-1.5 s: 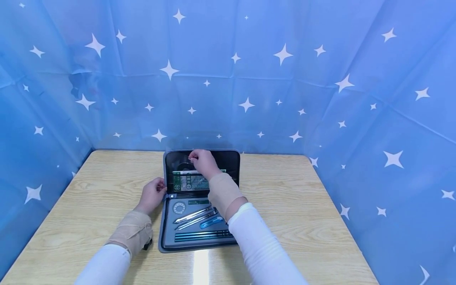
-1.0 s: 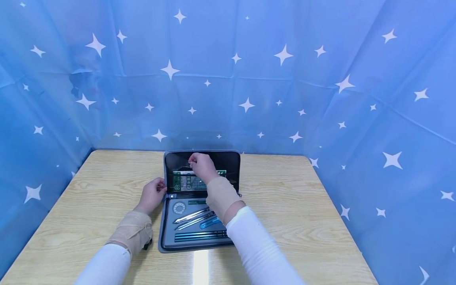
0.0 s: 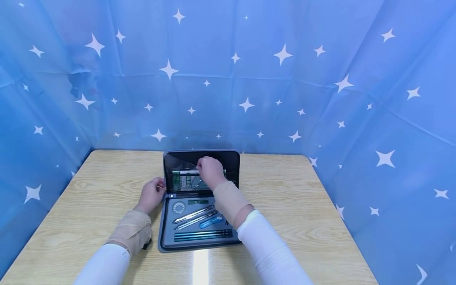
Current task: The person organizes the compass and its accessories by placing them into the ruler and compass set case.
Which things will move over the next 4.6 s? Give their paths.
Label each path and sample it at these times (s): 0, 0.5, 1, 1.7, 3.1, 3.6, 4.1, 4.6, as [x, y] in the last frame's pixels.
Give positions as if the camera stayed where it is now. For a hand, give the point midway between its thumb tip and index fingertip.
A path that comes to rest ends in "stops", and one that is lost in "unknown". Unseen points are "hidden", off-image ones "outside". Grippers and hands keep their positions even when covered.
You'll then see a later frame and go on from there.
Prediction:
right hand: [202, 167] [203, 165] [206, 170] [208, 170] [221, 182] [197, 169] [186, 163] [188, 160]

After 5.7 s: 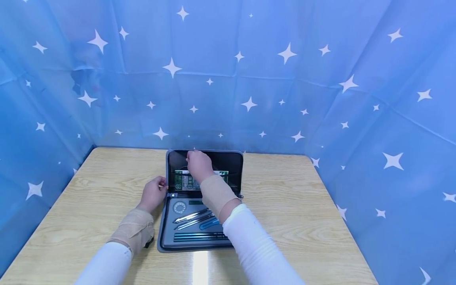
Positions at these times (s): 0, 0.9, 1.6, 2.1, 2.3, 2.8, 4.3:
right hand: [192, 161] [214, 171] [218, 178] [220, 177] [222, 178] [218, 168] [204, 171]

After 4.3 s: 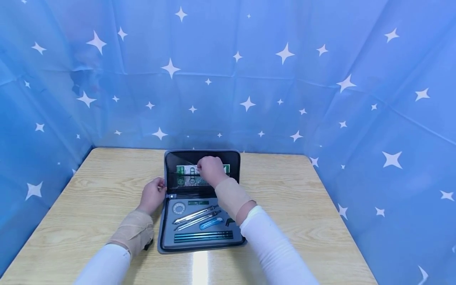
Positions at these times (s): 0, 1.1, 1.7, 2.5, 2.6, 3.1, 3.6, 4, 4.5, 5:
right hand: [203, 171] [215, 172] [218, 176] [220, 176] [223, 175] [228, 175] [226, 174] [227, 177] [224, 179] [228, 181]

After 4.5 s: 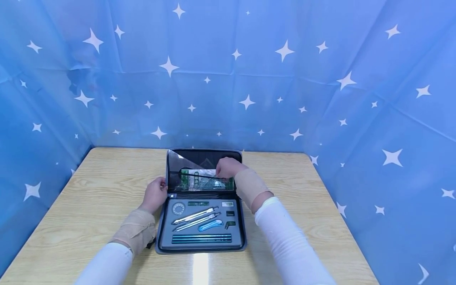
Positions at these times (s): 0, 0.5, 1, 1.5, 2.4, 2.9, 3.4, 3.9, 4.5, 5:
left hand: [171, 185] [171, 185] [172, 184] [171, 184] [171, 185] [171, 185] [171, 181] [170, 159] stops
right hand: [223, 178] [228, 180] [225, 180] [226, 179] [197, 165] [194, 166] [194, 166] [194, 166] [183, 163] [185, 165]

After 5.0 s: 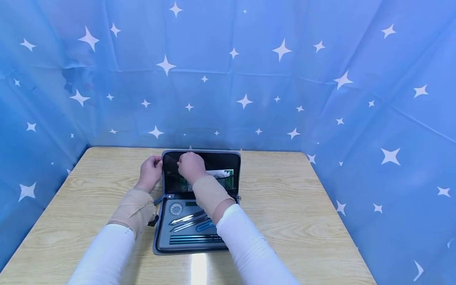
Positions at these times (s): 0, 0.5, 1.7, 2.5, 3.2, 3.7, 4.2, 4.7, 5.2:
blue-gray zippered compass set case: [199, 202] [199, 202] [199, 202] [198, 201] [199, 208] [199, 219] [199, 221] [203, 213] [204, 211]
left hand: [166, 160] [167, 160] [166, 160] [165, 160] [163, 169] [172, 201] [174, 206] [177, 200] [179, 200]
right hand: [182, 165] [185, 163] [183, 161] [241, 163] [257, 190] [253, 195] [244, 198] [244, 184] [242, 183]

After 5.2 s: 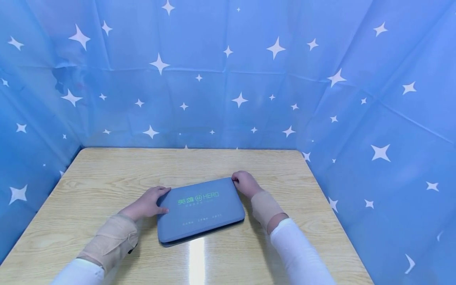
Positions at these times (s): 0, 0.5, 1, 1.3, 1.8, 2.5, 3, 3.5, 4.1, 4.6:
blue-gray zippered compass set case: [201, 211] [201, 210] [201, 210] [201, 210] [202, 206] [200, 201] [200, 201] [200, 201] [201, 200] [206, 196]
right hand: [238, 182] [247, 189] [256, 216] [256, 221] [253, 206] [237, 171] [236, 171] [240, 181] [234, 203] [234, 188]

